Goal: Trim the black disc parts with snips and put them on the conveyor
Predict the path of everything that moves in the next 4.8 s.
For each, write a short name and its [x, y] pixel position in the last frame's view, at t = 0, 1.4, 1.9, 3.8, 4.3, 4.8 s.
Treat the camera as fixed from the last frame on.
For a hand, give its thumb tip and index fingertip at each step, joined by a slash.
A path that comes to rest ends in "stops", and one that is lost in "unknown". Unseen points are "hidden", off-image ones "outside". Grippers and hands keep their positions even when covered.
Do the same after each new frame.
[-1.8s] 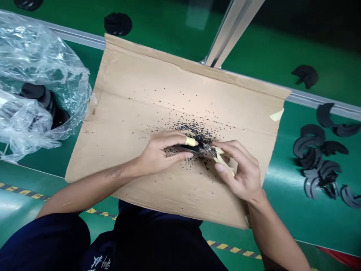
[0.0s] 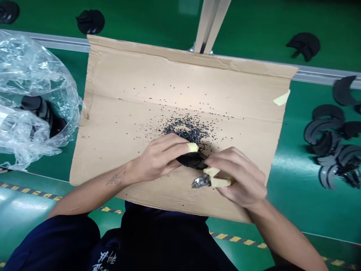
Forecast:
yellow-handled snips: [211, 179] [217, 159] [216, 162] [239, 145] stops
black plastic disc: [191, 159] [191, 159] [193, 161] [119, 16] stops
black plastic disc: hidden hidden hidden [32, 108] [42, 98] [27, 100]
curved black plastic piece: [305, 45] [305, 45] [305, 45] hidden hidden [223, 156]
left hand: [187, 156]/[196, 153] [186, 155]/[196, 149] [187, 158]/[197, 151] [15, 96]/[25, 106] [31, 99]/[31, 91] [9, 93]/[20, 80]
right hand: [203, 172]/[201, 162] [211, 154]/[207, 139] [213, 155]/[209, 144] unknown

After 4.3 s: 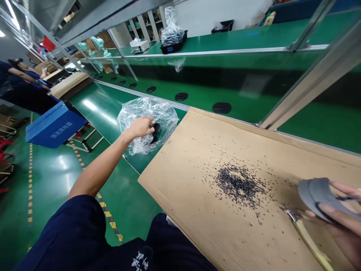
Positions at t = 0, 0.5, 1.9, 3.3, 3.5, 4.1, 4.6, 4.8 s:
yellow-handled snips: [305, 230] [305, 230] [305, 230] [305, 230] [305, 230] [305, 230] [303, 231] [298, 217]
black plastic disc: [155, 129] [173, 135] [249, 202] [250, 216] [251, 215] [246, 207] [239, 187] [238, 189]
curved black plastic piece: hidden [288, 208] [270, 212] [266, 221] [267, 221] hidden hidden hidden
left hand: [151, 128]/[153, 125] [175, 132]/[174, 127] [259, 210]/[261, 197] [254, 219]/[260, 212] [257, 226]/[263, 211] [249, 209]/[256, 205] [247, 196]/[253, 185] [247, 196]/[252, 186]

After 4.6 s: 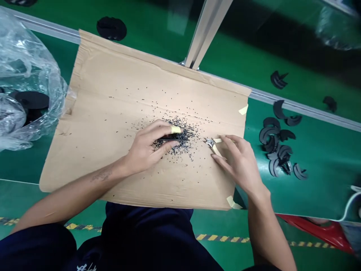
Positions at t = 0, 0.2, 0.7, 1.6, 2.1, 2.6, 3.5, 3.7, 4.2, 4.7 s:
yellow-handled snips: [218, 147] [216, 141] [201, 144] [203, 143] [204, 150] [208, 146] [202, 153] [211, 148] [211, 135] [215, 136]
black plastic disc: [172, 137] [171, 139] [172, 141] [175, 143] [179, 148] [182, 148] [182, 152] [185, 154] [182, 143] [160, 18]
left hand: [180, 143]/[183, 130] [180, 143]/[183, 131] [182, 145]/[185, 134] [185, 149]/[189, 136] [185, 152]/[183, 143] [178, 146]/[184, 139] [184, 154]/[185, 145] [185, 153]/[188, 147] [184, 147]/[187, 139] [157, 25]/[162, 20]
right hand: [215, 153]/[218, 134] [212, 147]/[212, 130] [194, 151]/[195, 136] [195, 148]/[197, 132] [194, 152]/[196, 142] [202, 146]/[201, 133] [200, 146]/[198, 141] [204, 146]/[204, 139] [208, 138]/[210, 126] [210, 138]/[213, 128]

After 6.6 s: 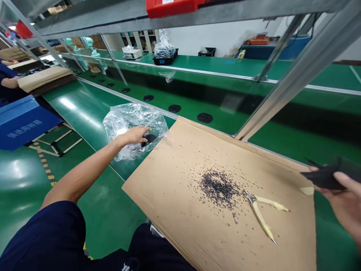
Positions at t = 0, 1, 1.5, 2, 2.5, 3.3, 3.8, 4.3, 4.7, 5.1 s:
black plastic disc: [149, 139] [219, 182] [225, 200] [227, 204] [224, 197] [226, 205] [229, 216] [227, 220] stops
curved black plastic piece: [330, 176] [236, 202] [237, 208] [238, 210] [237, 208] [238, 215] hidden hidden hidden hidden
left hand: [146, 140]/[150, 131] [226, 185]/[229, 184] [228, 199]/[236, 201] [230, 202]/[233, 195] [230, 192]/[220, 189] [237, 207]/[228, 196] [238, 221]/[240, 207] [237, 224]/[239, 211] [233, 217]/[237, 213] [236, 224]/[239, 214]
right hand: [325, 163]/[316, 162] [240, 200]/[231, 194] [243, 207]/[237, 207] [242, 209]/[235, 207] [237, 207]/[234, 205] [233, 209]/[237, 214] [233, 216]/[234, 216] [230, 217]/[226, 215] [229, 218]/[225, 216] [229, 219]/[228, 218]

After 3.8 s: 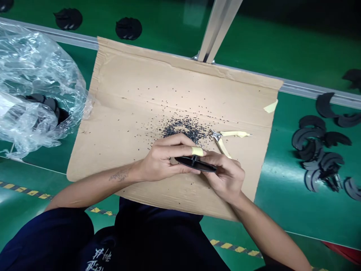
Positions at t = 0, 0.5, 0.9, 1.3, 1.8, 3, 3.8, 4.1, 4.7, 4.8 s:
yellow-handled snips: [226, 139] [226, 139] [226, 139] [226, 139] [226, 139] [216, 145] [217, 153] [217, 148] [217, 168] [219, 170]
black plastic disc: [195, 163] [194, 165] [195, 167] [197, 165] [191, 174] [180, 141] [187, 144] [189, 145] [195, 151] [197, 153]
left hand: [201, 171]/[204, 154] [201, 172]/[203, 158] [197, 167]/[201, 162] [200, 173]/[203, 161] [195, 169]/[196, 165] [187, 144]/[192, 134] [192, 153]/[195, 143] [192, 151]/[200, 139] [191, 155]/[201, 145] [190, 153]/[201, 148]
right hand: [198, 164]/[199, 163] [196, 162]/[192, 163] [195, 164]/[191, 164] [195, 165]/[193, 167] [193, 174]/[192, 163] [210, 152]/[206, 136] [208, 157]/[208, 141] [208, 153]/[211, 136] [203, 165]/[204, 157] [206, 168]/[208, 157]

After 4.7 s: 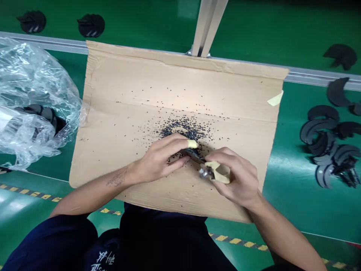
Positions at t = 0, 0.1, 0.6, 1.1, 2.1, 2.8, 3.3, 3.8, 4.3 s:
yellow-handled snips: [214, 172] [216, 176] [217, 154] [215, 158] [291, 201] hidden hidden hidden hidden
black plastic disc: [191, 154] [192, 157] [188, 153] [189, 159] [159, 15] outside stops
black plastic disc: hidden hidden hidden hidden hidden hidden [35, 106] [38, 104] outside
curved black plastic piece: [341, 56] [341, 56] [341, 56] [341, 56] [341, 56] hidden hidden [267, 80] [224, 127]
left hand: [189, 158]/[198, 147] [188, 156]/[198, 150] [183, 152]/[191, 146] [184, 154]/[190, 151] [163, 27]/[164, 24] [125, 190]/[138, 181] [25, 97]/[32, 100] [43, 106]/[38, 100] outside
right hand: [201, 168]/[202, 160] [204, 171]/[204, 160] [212, 151]/[209, 140] [211, 151]/[206, 141] [226, 161]/[233, 138] unknown

